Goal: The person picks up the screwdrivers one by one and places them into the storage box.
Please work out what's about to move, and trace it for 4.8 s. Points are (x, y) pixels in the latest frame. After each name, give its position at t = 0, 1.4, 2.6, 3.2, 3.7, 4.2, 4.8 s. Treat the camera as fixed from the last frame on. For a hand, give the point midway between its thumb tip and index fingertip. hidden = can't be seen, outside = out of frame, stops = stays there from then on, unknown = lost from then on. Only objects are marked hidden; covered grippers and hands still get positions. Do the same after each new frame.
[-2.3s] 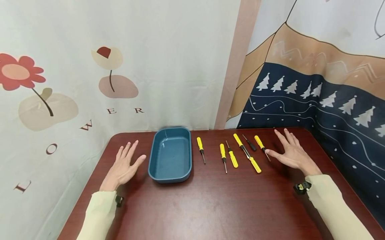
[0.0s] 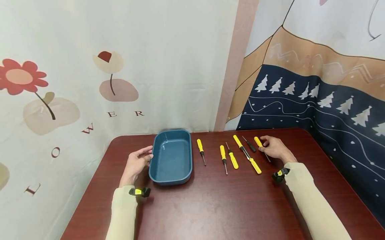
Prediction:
yellow-handled screwdriver: (261, 147) (261, 145) (241, 142) (226, 141) (213, 141) (203, 139) (192, 138)
right hand: (255, 143) (255, 143) (235, 139) (218, 139) (207, 139) (196, 137) (185, 136)

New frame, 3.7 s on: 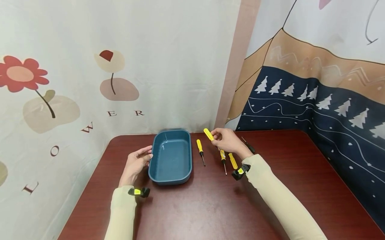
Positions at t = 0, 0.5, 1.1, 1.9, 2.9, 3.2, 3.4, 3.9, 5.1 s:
yellow-handled screwdriver: (213, 141) (203, 139) (192, 138) (180, 139) (166, 146) (166, 147) (166, 148) (163, 149) (162, 155)
right hand: (207, 139) (196, 137) (186, 136) (173, 137) (160, 147) (159, 148) (159, 148) (156, 150) (155, 153)

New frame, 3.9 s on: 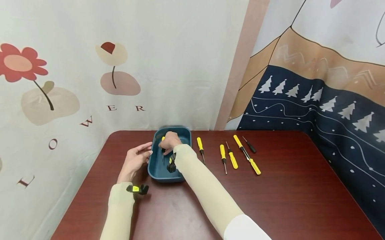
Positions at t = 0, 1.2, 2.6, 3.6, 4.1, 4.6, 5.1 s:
right hand: (156, 147) (155, 150) (155, 141) (152, 142) (162, 140) (176, 135) unknown

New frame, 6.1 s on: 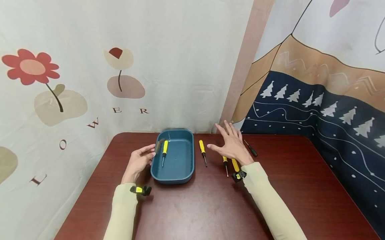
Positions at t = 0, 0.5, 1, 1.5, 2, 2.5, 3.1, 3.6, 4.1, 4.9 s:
right hand: (207, 135) (215, 134) (223, 135) (233, 133) (243, 135) (244, 140) (245, 147) (246, 149) (247, 148) (246, 143)

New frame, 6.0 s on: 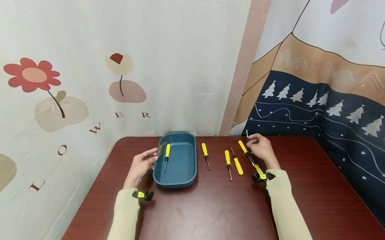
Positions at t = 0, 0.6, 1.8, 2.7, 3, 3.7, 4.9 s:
small black screwdriver: (249, 143) (244, 143) (227, 144) (213, 148) (207, 147) (199, 146) (184, 146)
right hand: (244, 141) (238, 140) (221, 144) (207, 148) (201, 148) (192, 147) (178, 147)

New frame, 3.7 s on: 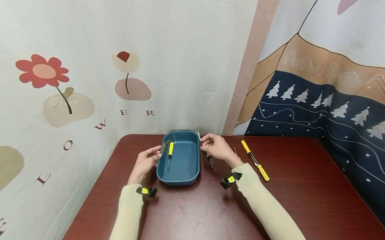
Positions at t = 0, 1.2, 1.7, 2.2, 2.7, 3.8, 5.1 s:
small black screwdriver: (202, 145) (187, 145) (183, 146) (180, 146) (178, 148) (175, 150) (175, 151)
right hand: (196, 145) (181, 145) (176, 145) (174, 147) (173, 148) (169, 151) (171, 148)

